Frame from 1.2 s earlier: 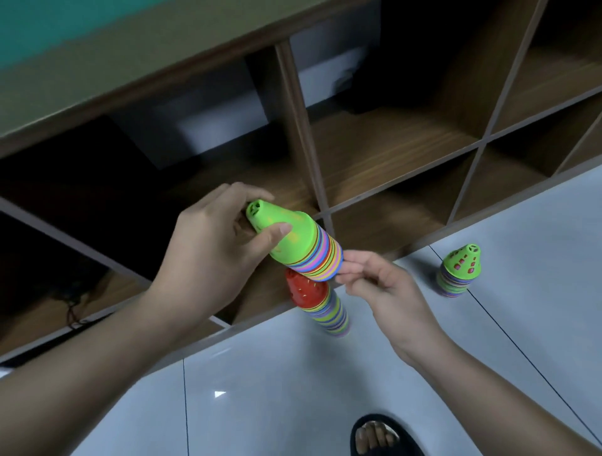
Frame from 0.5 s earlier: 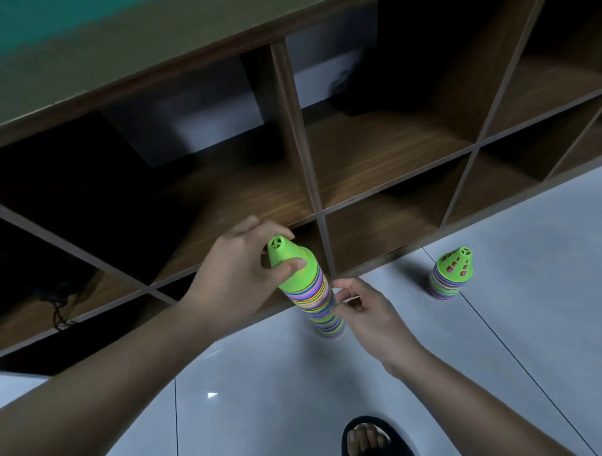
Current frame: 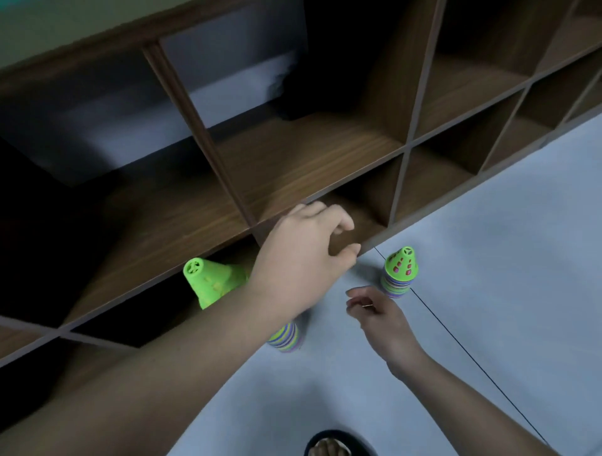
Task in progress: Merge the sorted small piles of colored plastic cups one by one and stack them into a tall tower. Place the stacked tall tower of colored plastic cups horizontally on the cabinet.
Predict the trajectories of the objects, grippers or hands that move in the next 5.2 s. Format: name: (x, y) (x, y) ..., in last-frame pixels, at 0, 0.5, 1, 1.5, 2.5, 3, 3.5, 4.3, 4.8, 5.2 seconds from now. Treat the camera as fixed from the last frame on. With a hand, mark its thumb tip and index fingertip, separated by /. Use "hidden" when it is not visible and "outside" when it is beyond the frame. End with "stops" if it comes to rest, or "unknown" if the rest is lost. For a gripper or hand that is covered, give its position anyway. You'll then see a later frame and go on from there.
cup stack with green top and yellow holes: (226, 290) (226, 290) (226, 290) (226, 290) (226, 290) (226, 290) (235, 322) (201, 317) (199, 321) (192, 324)
multicolored cup stack with red top: (282, 335) (282, 335) (282, 335) (282, 335) (282, 335) (282, 335) (273, 339) (264, 327) (265, 328) (259, 328)
cup stack with green top and red holes: (400, 272) (406, 269) (390, 276) (383, 276) (121, 197) (137, 238) (193, 255) (110, 295) (104, 306) (94, 307)
left hand: (355, 245)/(346, 231) (401, 262)/(410, 243) (381, 267)/(385, 256) (371, 271)/(372, 258) outside (34, 188)/outside (153, 234)/(132, 210) (7, 320)/(1, 302) outside outside
right hand: (352, 307)/(347, 297) (414, 313)/(411, 307) (407, 300)/(403, 292) (403, 303)/(395, 294) (230, 269)/(224, 260) (218, 292)/(214, 294) (254, 319)/(262, 311) (281, 352)/(294, 345) (289, 352)/(291, 343) (283, 355)/(283, 329)

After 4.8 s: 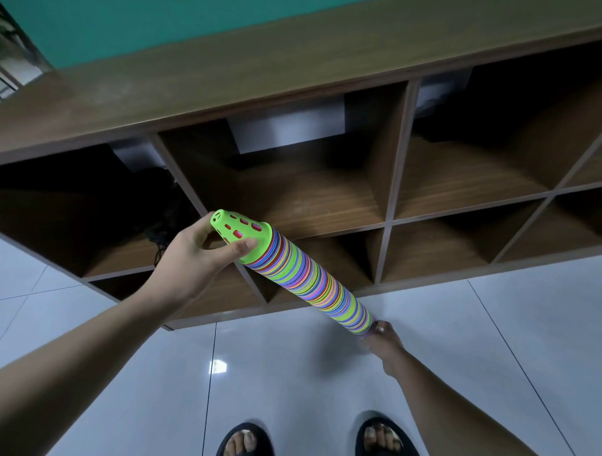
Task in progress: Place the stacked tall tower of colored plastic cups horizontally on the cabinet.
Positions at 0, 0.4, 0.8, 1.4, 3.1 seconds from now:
cup stack with green top and yellow holes: (313, 283) (309, 283) (300, 265) (288, 129) (219, 12)
multicolored cup stack with red top: (347, 312) (343, 311) (349, 303) (397, 199) (323, 10)
cup stack with green top and red holes: (261, 246) (256, 244) (233, 211) outside (135, 17)
left hand: (254, 238)/(248, 224) (250, 236)/(249, 221) (210, 188)/(214, 178) unknown
right hand: (366, 340)/(369, 333) (363, 340)/(366, 318) (373, 331)/(382, 311) (456, 239)/(469, 205) outside

